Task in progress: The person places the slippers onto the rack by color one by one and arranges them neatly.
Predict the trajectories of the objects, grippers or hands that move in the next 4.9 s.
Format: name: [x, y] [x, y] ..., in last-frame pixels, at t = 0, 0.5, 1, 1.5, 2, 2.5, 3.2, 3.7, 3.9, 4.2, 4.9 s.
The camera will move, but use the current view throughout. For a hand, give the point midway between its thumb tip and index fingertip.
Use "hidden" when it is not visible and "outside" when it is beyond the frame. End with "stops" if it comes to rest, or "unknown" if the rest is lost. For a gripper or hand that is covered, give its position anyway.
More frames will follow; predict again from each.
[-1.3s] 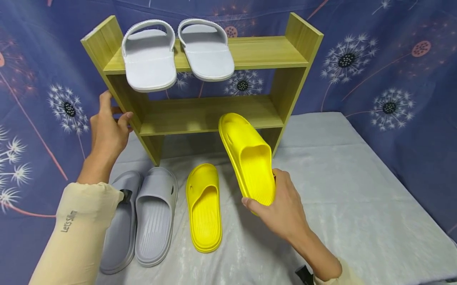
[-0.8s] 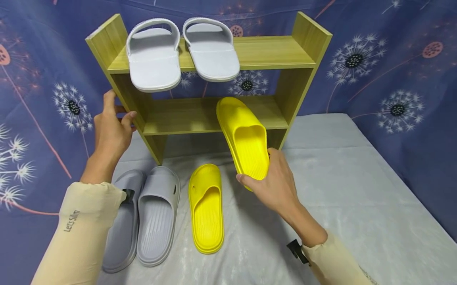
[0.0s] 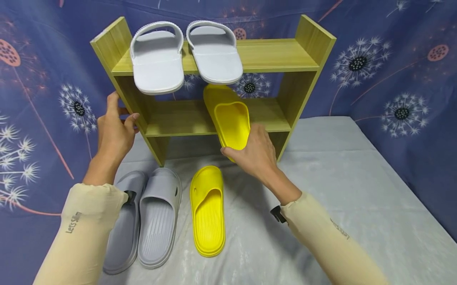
right hand: [240, 139] [237, 137] [235, 135] [238, 130] [249, 126] [248, 162] [227, 206] [212, 221] [211, 221] [212, 222] [211, 231]

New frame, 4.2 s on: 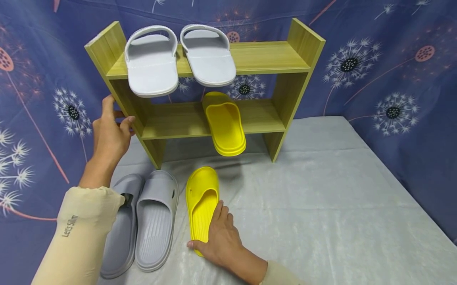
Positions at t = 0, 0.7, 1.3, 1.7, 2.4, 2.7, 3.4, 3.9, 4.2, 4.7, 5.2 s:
yellow slipper: [203, 210] [202, 210] [200, 211] [194, 208] [189, 168] [183, 155] [176, 126] [178, 124] stops
right hand: [209, 224] [209, 232] [211, 228] [205, 227] [202, 197] [196, 180] [185, 142] [184, 136] [183, 134] [185, 128] [181, 141]

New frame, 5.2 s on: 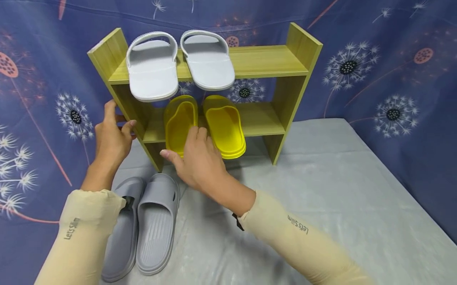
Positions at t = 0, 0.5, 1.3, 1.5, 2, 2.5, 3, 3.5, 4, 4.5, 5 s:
gray slipper: [157, 223] [157, 223] [157, 223] [157, 223] [157, 223] [157, 223] [156, 223] [160, 221] [158, 219] [159, 218] [167, 212]
right hand: [181, 143] [173, 175] [166, 209] [164, 216] [157, 229] [160, 241] [156, 254] [164, 246] [168, 237] [165, 233] [182, 228]

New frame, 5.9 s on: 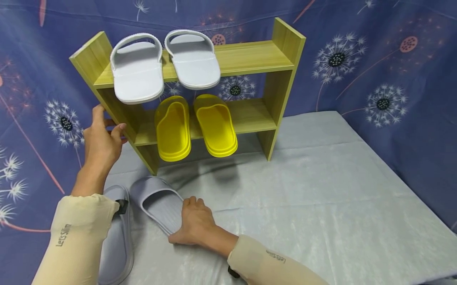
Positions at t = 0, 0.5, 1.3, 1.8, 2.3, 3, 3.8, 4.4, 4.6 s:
gray slipper: [165, 210] [167, 204] [167, 200] [172, 198] [198, 176] [267, 126] [261, 119] [268, 120] [271, 124]
right hand: [182, 226] [189, 221] [198, 225] [205, 226] [227, 205] [282, 158] [275, 145] [281, 148] [284, 153]

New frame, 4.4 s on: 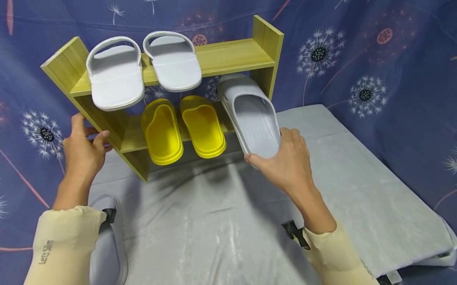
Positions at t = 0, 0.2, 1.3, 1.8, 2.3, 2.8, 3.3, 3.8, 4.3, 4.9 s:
gray slipper: [251, 118] [254, 121] [246, 123] stops
right hand: [267, 145] [269, 149] [258, 145] [255, 142] [257, 136] [272, 135] [228, 172] [163, 212] [125, 245] [114, 259]

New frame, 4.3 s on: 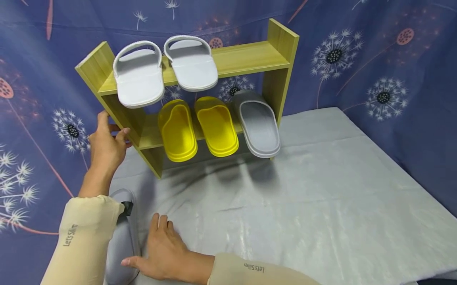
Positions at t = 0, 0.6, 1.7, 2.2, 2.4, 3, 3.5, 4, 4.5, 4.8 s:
gray slipper: [124, 237] [124, 237] hidden hidden hidden [118, 239] [134, 229] [157, 218] [174, 202] [185, 199]
right hand: [141, 238] [131, 251] unknown

